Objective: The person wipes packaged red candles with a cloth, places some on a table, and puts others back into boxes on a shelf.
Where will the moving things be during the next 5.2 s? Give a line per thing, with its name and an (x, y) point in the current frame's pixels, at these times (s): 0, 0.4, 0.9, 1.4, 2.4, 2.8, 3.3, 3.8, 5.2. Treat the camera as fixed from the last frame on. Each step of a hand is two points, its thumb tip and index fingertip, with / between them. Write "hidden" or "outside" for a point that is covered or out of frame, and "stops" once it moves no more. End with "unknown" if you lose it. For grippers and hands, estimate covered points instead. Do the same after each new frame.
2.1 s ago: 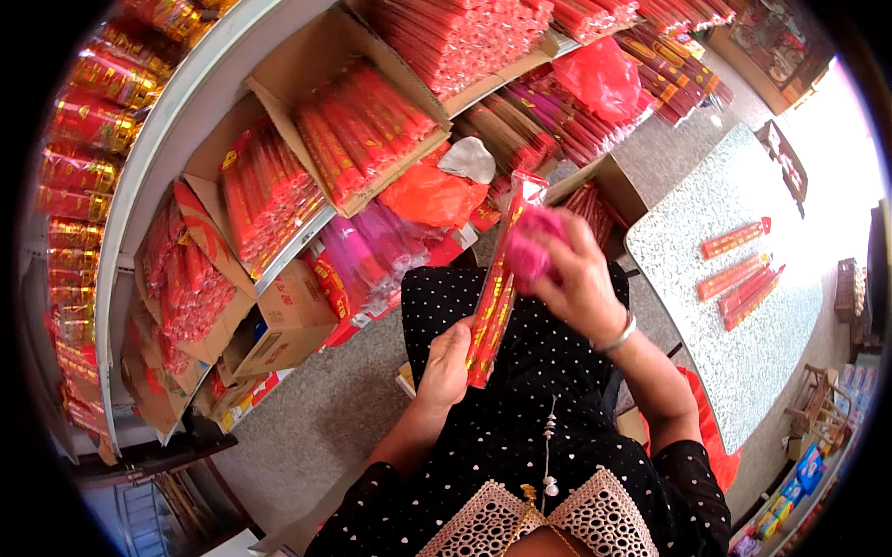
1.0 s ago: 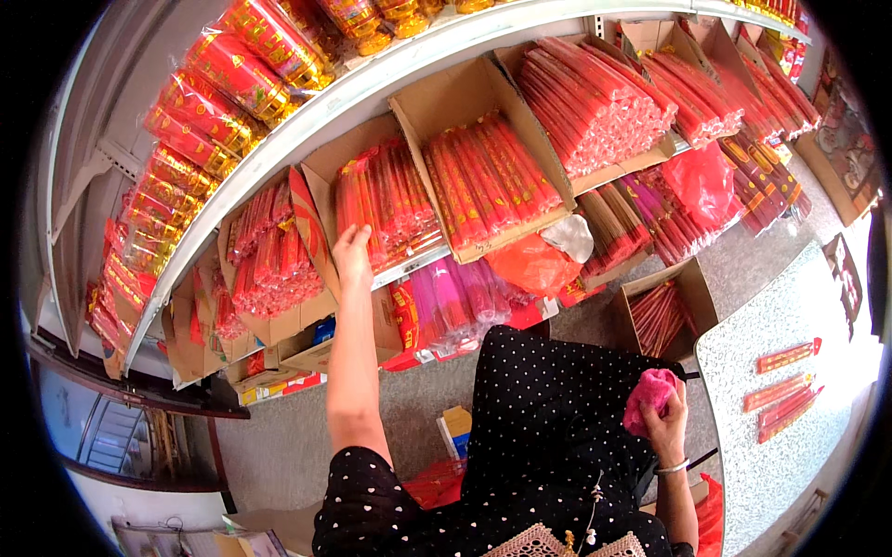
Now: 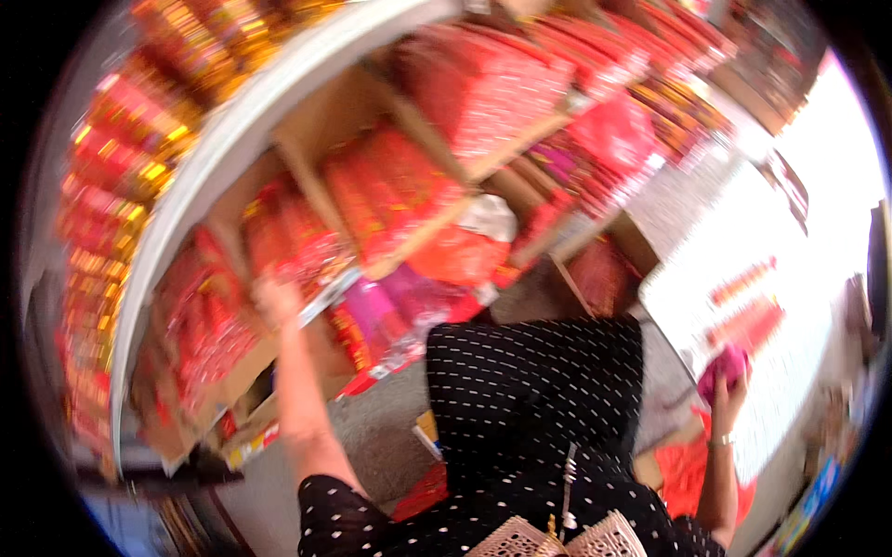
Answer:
pink cloth: (722, 373) (753, 413) (750, 403) (751, 404) (716, 361) (588, 389) (647, 352) (687, 342) (619, 370)
red candle pack with yellow tip: (739, 322) (739, 322) (739, 322) (739, 322) (645, 357) (647, 357) (644, 352) (646, 355) (644, 347)
left hand: (284, 270)/(272, 266) (312, 262)/(298, 250) (652, 308)/(653, 294) (709, 340)/(709, 318) (582, 353)/(598, 367) (570, 345)/(600, 364) (607, 378)/(605, 363) (600, 396)/(601, 355) (594, 359)/(600, 378)
right hand: (724, 374)/(732, 358) (757, 405)/(766, 401) (749, 402)/(760, 396) (746, 404)/(759, 397) (712, 367)/(722, 348) (592, 409)/(596, 388) (645, 362)/(650, 343) (688, 341)/(694, 330) (622, 383)/(625, 358)

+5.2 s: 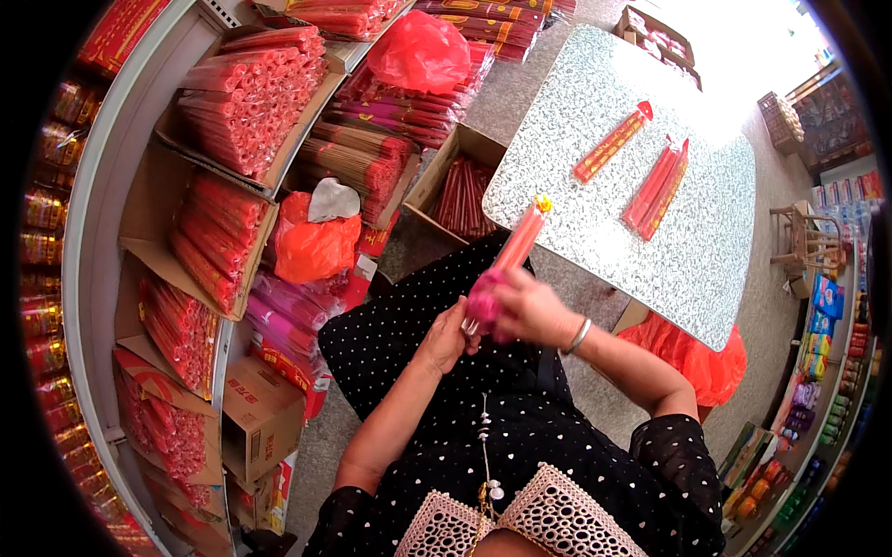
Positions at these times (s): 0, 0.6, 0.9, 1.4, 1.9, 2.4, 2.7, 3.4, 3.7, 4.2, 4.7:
pink cloth: (486, 299) (476, 326) (543, 224) (550, 252) (564, 226) (527, 260) (515, 282) (575, 210) stops
red candle pack with yellow tip: (507, 265) (506, 264) (505, 271) (511, 273) (514, 274) (517, 276) (522, 274) (361, 280) (230, 324) (172, 334) (172, 315)
left hand: (461, 296)/(481, 311) (457, 293)/(479, 308) (462, 294)/(491, 305) (489, 319)/(477, 288) (492, 318)/(491, 313) (492, 326)/(485, 318) (496, 331)/(492, 324) (394, 352)/(399, 333) (284, 360)/(289, 355) (192, 343)/(197, 345) (195, 340)/(193, 337)
right hand: (498, 312)/(487, 286) (491, 336)/(478, 310) (541, 227)/(544, 211) (546, 262)/(544, 238) (561, 235)/(560, 214) (534, 272)/(529, 250) (523, 296)/(515, 272) (567, 206)/(575, 187) stops

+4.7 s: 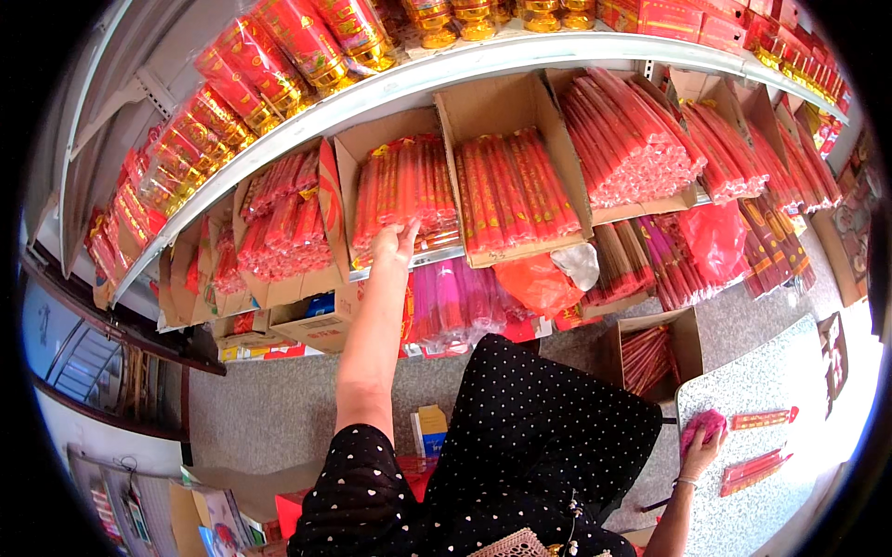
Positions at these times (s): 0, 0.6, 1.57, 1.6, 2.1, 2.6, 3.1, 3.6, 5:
pink cloth: (702, 433) (700, 432) (729, 513) (728, 510) (726, 511) (726, 511) (725, 492) (643, 442) (625, 442)
red candle pack with red tip: (762, 419) (762, 419) (762, 419) (762, 419) (766, 416) (729, 427) (675, 425) stops
left hand: (400, 225)/(398, 220) (420, 241)/(423, 239) (671, 378)/(671, 376) (682, 384)/(681, 382) (727, 422)/(732, 402) (685, 430)/(678, 430) (622, 414)/(629, 435) (626, 430)/(633, 439) (624, 407)/(638, 429)
right hand: (703, 429)/(718, 423) (702, 429)/(717, 422) (727, 511)/(737, 512) (727, 510)/(736, 512) (723, 511)/(736, 509) (726, 510)/(737, 510) (725, 492)/(734, 486) (644, 450)/(654, 433) (628, 456)/(638, 436)

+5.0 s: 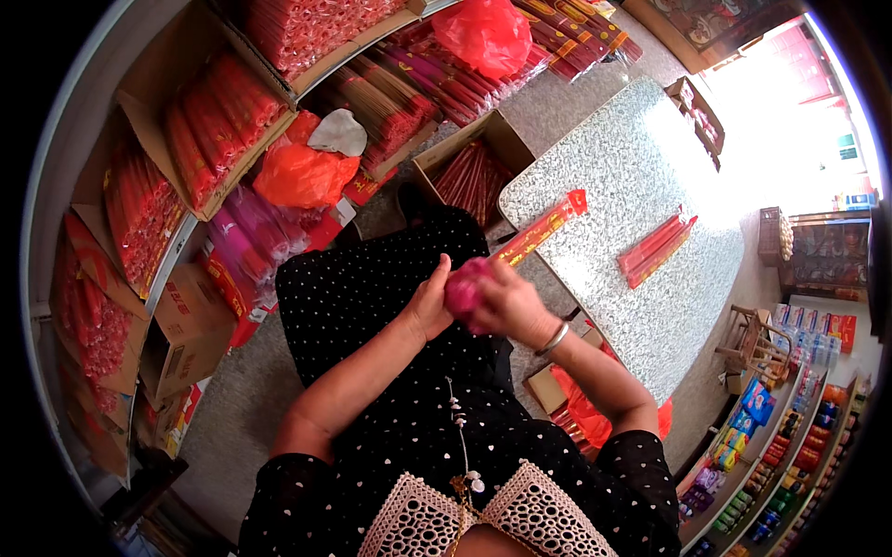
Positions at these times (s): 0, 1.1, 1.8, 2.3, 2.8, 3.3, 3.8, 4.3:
pink cloth: (470, 291) (595, 224) (337, 287) (306, 328) (371, 141) (285, 315) (313, 387) (329, 270)
red candle pack with red tip: (523, 245) (463, 241) (328, 261) (304, 264) (305, 290) (255, 236) (245, 238) (294, 257)
left hand: (445, 253)/(482, 266) (428, 289)/(452, 276) (307, 313)/(338, 284) (292, 327)/(320, 297) (283, 346)/(325, 312) (259, 286)/(283, 254) (252, 281)/(289, 264) (286, 312)/(317, 276)
right hand: (483, 304)/(479, 278) (592, 217)/(594, 210) (350, 302)/(324, 264) (327, 352)/(293, 315) (373, 148)/(369, 108) (305, 336)/(267, 292) (342, 412)/(289, 382) (339, 292)/(317, 239)

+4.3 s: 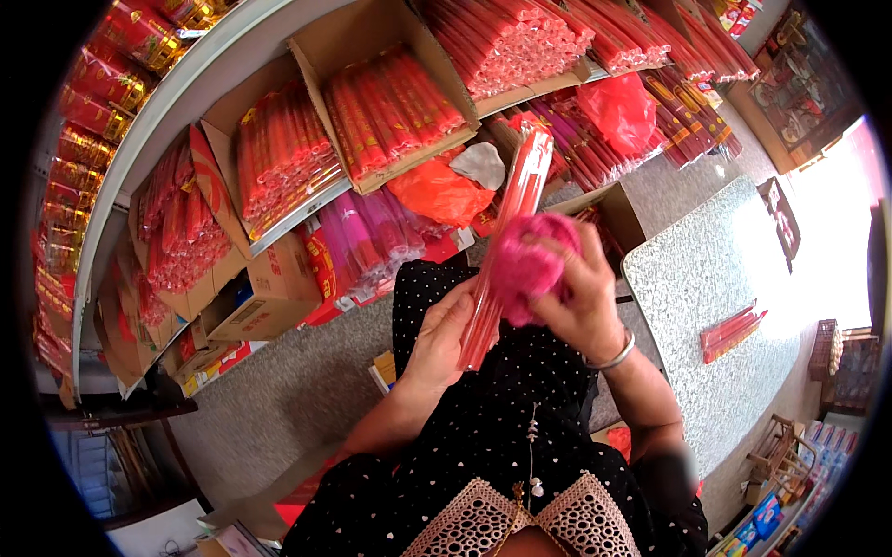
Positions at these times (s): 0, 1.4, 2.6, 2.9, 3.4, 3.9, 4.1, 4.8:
pink cloth: (532, 266) (536, 323) (631, 377) (657, 361) (670, 331) (621, 356) (582, 364) (565, 342)
red candle pack with red tip: (506, 246) (514, 248) (650, 324) (630, 313) (598, 339) (572, 322) (562, 313) (559, 326)
left hand: (463, 293)/(491, 273) (465, 268)/(495, 276) (625, 322)/(632, 338) (606, 324)/(616, 329) (564, 348)/(574, 359) (541, 379)/(550, 333) (539, 375)/(542, 324) (519, 375)/(531, 334)
right hand: (530, 287)/(534, 238) (527, 331)/(538, 311) (629, 381)/(641, 361) (647, 378)/(662, 350) (662, 343)/(684, 322) (628, 350)/(628, 336) (591, 357)/(589, 341) (563, 359)/(579, 327)

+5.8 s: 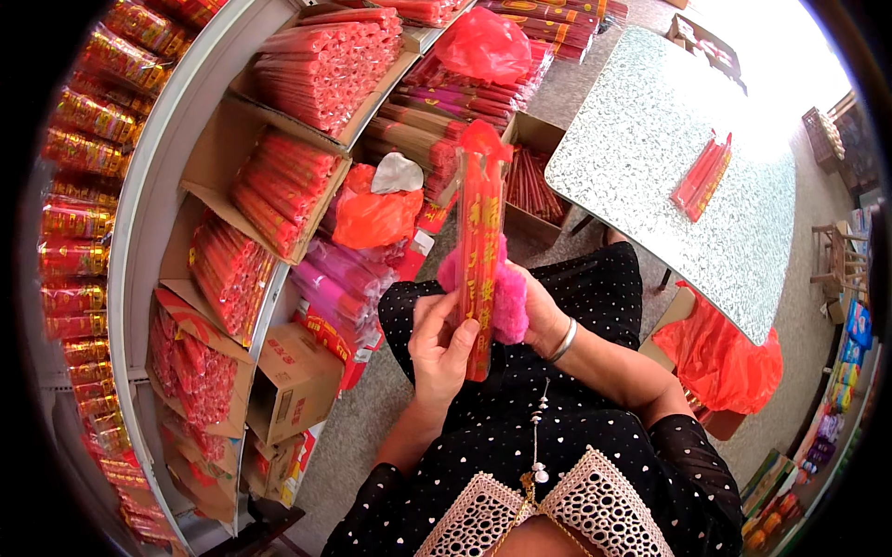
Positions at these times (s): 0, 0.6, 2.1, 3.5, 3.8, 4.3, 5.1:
pink cloth: (491, 290) (482, 348) (471, 269) (453, 356) (478, 258) (506, 238) (506, 336)
red candle pack with red tip: (481, 251) (424, 286) (448, 294) (453, 293) (461, 311) (465, 306) (430, 282)
left hand: (474, 322)/(452, 284) (422, 267)/(426, 257) (419, 271)/(450, 256) (425, 278)/(460, 275) (435, 288)/(469, 277) (468, 304)/(477, 279) (424, 276)/(413, 248)
right hand: (492, 261)/(464, 265) (469, 328)/(447, 332) (477, 292)/(464, 252) (473, 371)/(444, 344) (487, 281)/(472, 241) (510, 251)/(502, 214) (499, 339)/(497, 322)

